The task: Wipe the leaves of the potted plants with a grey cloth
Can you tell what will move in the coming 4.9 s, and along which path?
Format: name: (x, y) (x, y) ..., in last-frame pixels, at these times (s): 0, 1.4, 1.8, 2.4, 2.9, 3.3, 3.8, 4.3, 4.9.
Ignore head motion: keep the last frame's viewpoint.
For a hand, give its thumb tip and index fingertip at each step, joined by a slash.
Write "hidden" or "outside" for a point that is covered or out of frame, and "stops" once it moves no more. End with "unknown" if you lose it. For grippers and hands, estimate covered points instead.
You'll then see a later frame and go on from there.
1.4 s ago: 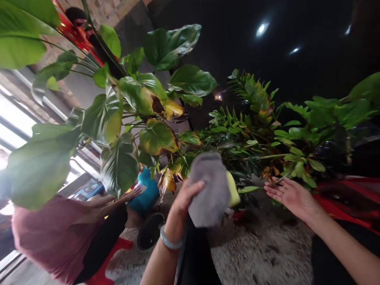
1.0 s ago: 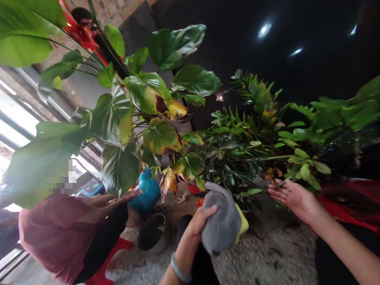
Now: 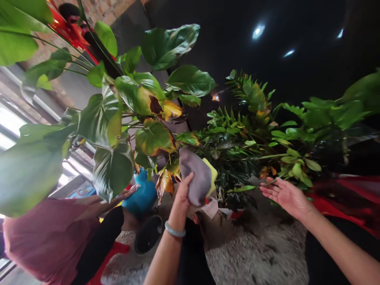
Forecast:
grey cloth with yellow backing: (198, 177) (234, 215) (235, 219) (259, 212) (253, 186) (244, 154) (259, 227) (256, 225) (263, 227)
left hand: (194, 176)/(197, 175) (225, 201)/(226, 195) (234, 202)/(234, 200) (256, 190)/(256, 191) (249, 174)/(250, 176) (239, 148)/(239, 150) (250, 208)/(252, 208) (249, 210)/(248, 211) (252, 211)/(258, 216)
right hand: (274, 181)/(269, 179) (268, 178)/(267, 177) (270, 179)/(268, 177) (271, 178)/(269, 178) (271, 175)/(269, 178) (273, 174)/(270, 178) (276, 176)/(269, 176) (268, 226)/(261, 211) (266, 234)/(260, 220)

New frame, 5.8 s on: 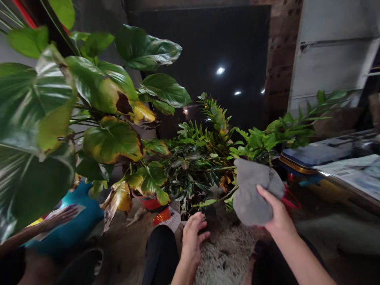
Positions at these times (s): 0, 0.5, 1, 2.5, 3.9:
grey cloth with yellow backing: (255, 192) (244, 186) hidden (220, 235) (244, 179)
left hand: (202, 214)/(201, 214) (190, 206)/(189, 204) (192, 210)/(192, 201) (188, 210)/(188, 204) (190, 212)/(191, 206)
right hand: (252, 189)/(252, 184) (241, 184)/(240, 178) unknown

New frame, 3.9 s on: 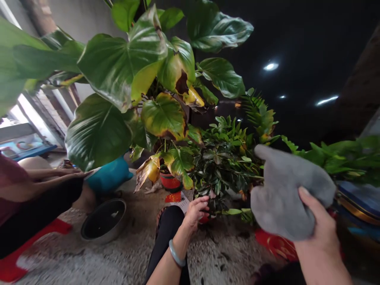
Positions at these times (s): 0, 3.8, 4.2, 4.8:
grey cloth with yellow backing: (288, 194) (197, 216) (203, 192) (257, 183)
right hand: (290, 187)/(284, 180) (199, 201)/(197, 200) (209, 189)/(206, 188) (262, 182)/(260, 183)

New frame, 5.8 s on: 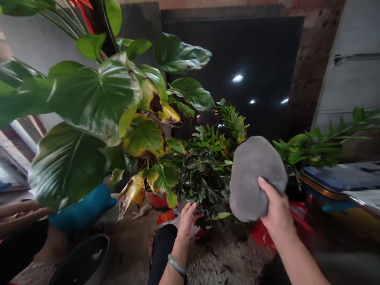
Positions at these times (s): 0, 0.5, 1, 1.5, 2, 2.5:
grey cloth with yellow backing: (255, 178) (245, 195) (237, 213) (247, 224) (237, 235) (224, 245)
right hand: (256, 181)/(257, 179) (245, 188)/(243, 187) (240, 198)/(237, 196) (251, 204)/(248, 205) (238, 208)/(235, 209) (229, 219)/(226, 220)

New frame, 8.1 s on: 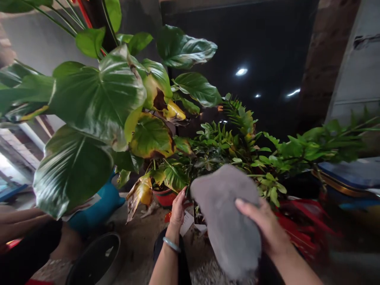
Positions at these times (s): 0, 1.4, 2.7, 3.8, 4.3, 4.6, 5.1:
grey cloth with yellow backing: (229, 219) (240, 200) (254, 258) outside (252, 262) (256, 248) (254, 240)
left hand: (185, 191)/(187, 187) (188, 193)/(188, 190) (239, 239)/(235, 232) (239, 238)/(234, 240) (257, 255)/(253, 243) (257, 242)/(250, 232) (211, 218)/(205, 217)
right hand: (236, 202)/(230, 195) (243, 196)/(244, 197) (258, 269)/(244, 246) (259, 260)/(248, 260) (266, 280)/(252, 257) (263, 255)/(248, 244) (248, 212)/(247, 215)

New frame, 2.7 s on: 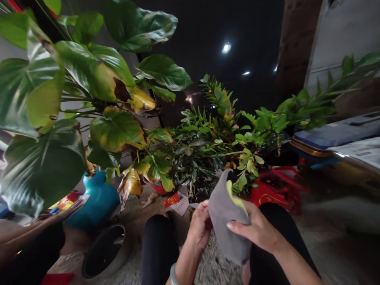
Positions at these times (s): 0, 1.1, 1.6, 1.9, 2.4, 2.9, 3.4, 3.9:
grey cloth with yellow backing: (229, 219) (230, 245) (231, 223) (231, 212) (230, 206) (226, 184) (227, 156) (231, 144)
left hand: (218, 208)/(217, 203) (218, 207)/(217, 210) (233, 216)/(231, 209) (231, 207)/(229, 201) (197, 196)/(193, 196) (196, 194)/(194, 187) (195, 194)/(195, 187) (191, 192)/(193, 187)
right hand: (228, 226)/(220, 211) (233, 220)/(227, 222) (241, 233)/(233, 220) (235, 215)/(226, 210) (225, 185)/(226, 188) (223, 172)/(225, 175) (227, 152)/(229, 153) (238, 140)/(237, 142)

